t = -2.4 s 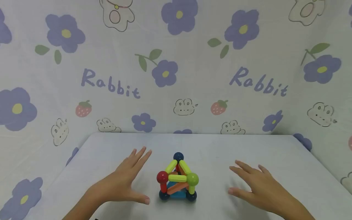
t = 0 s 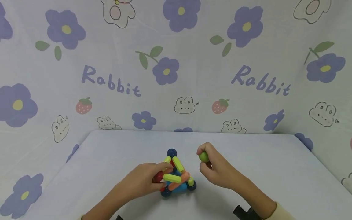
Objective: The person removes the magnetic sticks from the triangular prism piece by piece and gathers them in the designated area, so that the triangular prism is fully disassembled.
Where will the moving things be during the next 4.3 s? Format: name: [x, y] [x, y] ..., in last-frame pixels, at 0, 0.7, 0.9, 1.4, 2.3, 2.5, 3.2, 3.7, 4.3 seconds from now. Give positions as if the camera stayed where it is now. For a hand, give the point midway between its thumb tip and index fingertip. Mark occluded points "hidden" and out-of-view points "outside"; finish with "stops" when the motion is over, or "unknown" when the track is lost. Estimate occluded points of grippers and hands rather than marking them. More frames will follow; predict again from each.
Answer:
green magnetic ball: [204, 156] [200, 145] [196, 143] stops
short lime magnetic stick: [178, 164] [176, 162] [177, 162] [178, 162] [178, 162] [178, 161] [176, 161] [182, 159] [212, 149]
left hand: [173, 172] [170, 169] [171, 170] [169, 173] [169, 172] [169, 172] [171, 165] stops
right hand: [201, 155] [198, 143] [195, 142] [196, 142] [197, 141] [198, 140] [179, 160] [186, 156] [213, 145]

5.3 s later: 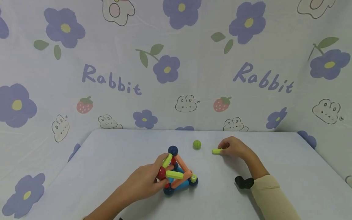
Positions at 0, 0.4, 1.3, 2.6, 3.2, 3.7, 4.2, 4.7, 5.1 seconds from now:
short lime magnetic stick: [194, 178] [193, 178] [193, 177] [206, 180] [208, 178] [223, 165] [221, 159] stops
right hand: [219, 148] [219, 149] [193, 174] [201, 173] [206, 171] [222, 158] [220, 153] [218, 151] [215, 149]

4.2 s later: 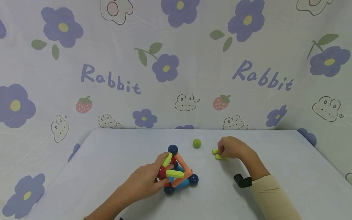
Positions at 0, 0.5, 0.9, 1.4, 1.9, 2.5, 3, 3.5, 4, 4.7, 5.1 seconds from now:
long orange magnetic stick: [182, 178] [182, 178] [182, 179] [182, 179] [182, 181] [194, 194] [216, 189] [240, 170] [247, 154] stops
right hand: [220, 152] [218, 149] [215, 148] [193, 162] [188, 176] [199, 184] [219, 180] [241, 165] [246, 153] [233, 148] [190, 163]

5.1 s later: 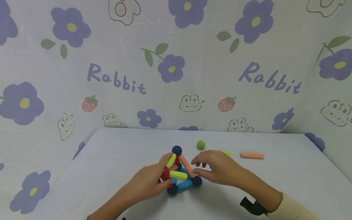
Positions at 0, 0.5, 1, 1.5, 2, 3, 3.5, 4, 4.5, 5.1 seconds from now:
short lime magnetic stick: [179, 175] [179, 181] [196, 174] [222, 171] [225, 168] [225, 161] stops
long orange magnetic stick: [187, 166] [184, 161] [186, 165] [188, 166] [187, 166] [188, 167] [188, 166] [188, 167] [189, 168] [203, 169]
right hand: [194, 164] [183, 175] [198, 171] [222, 165] [224, 162] [224, 157] [207, 157] [183, 153] [183, 152] [202, 155]

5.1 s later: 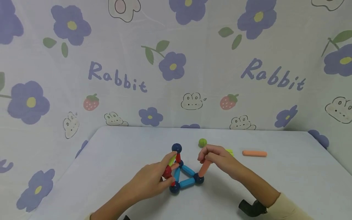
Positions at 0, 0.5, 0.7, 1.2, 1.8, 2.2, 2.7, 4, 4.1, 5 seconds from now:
long orange magnetic stick: [205, 167] [209, 169] [209, 169] [212, 173] [234, 178] [251, 167] [251, 158] stops
dark blue magnetic ball: [177, 148] [174, 141] [174, 140] [174, 142] [174, 148] [175, 149] [173, 148] [186, 157] stops
right hand: [204, 153] [211, 167] [209, 168] [209, 171] [229, 172] [247, 161] [247, 151] [204, 153] [200, 154] [188, 153]

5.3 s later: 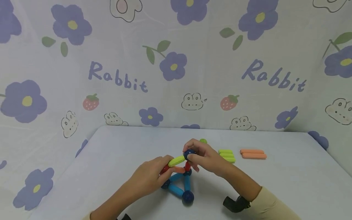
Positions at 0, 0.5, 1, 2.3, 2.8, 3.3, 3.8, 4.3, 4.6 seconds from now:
dark blue magnetic ball: [189, 155] [199, 138] [215, 137] [212, 143] stops
short lime magnetic stick: [177, 161] [177, 162] [177, 162] [177, 162] [177, 163] [177, 172] [202, 174] [225, 171] [227, 168]
right hand: [188, 150] [198, 135] [213, 135] [207, 135] [184, 157] [183, 168] [205, 168] [226, 166] [228, 163]

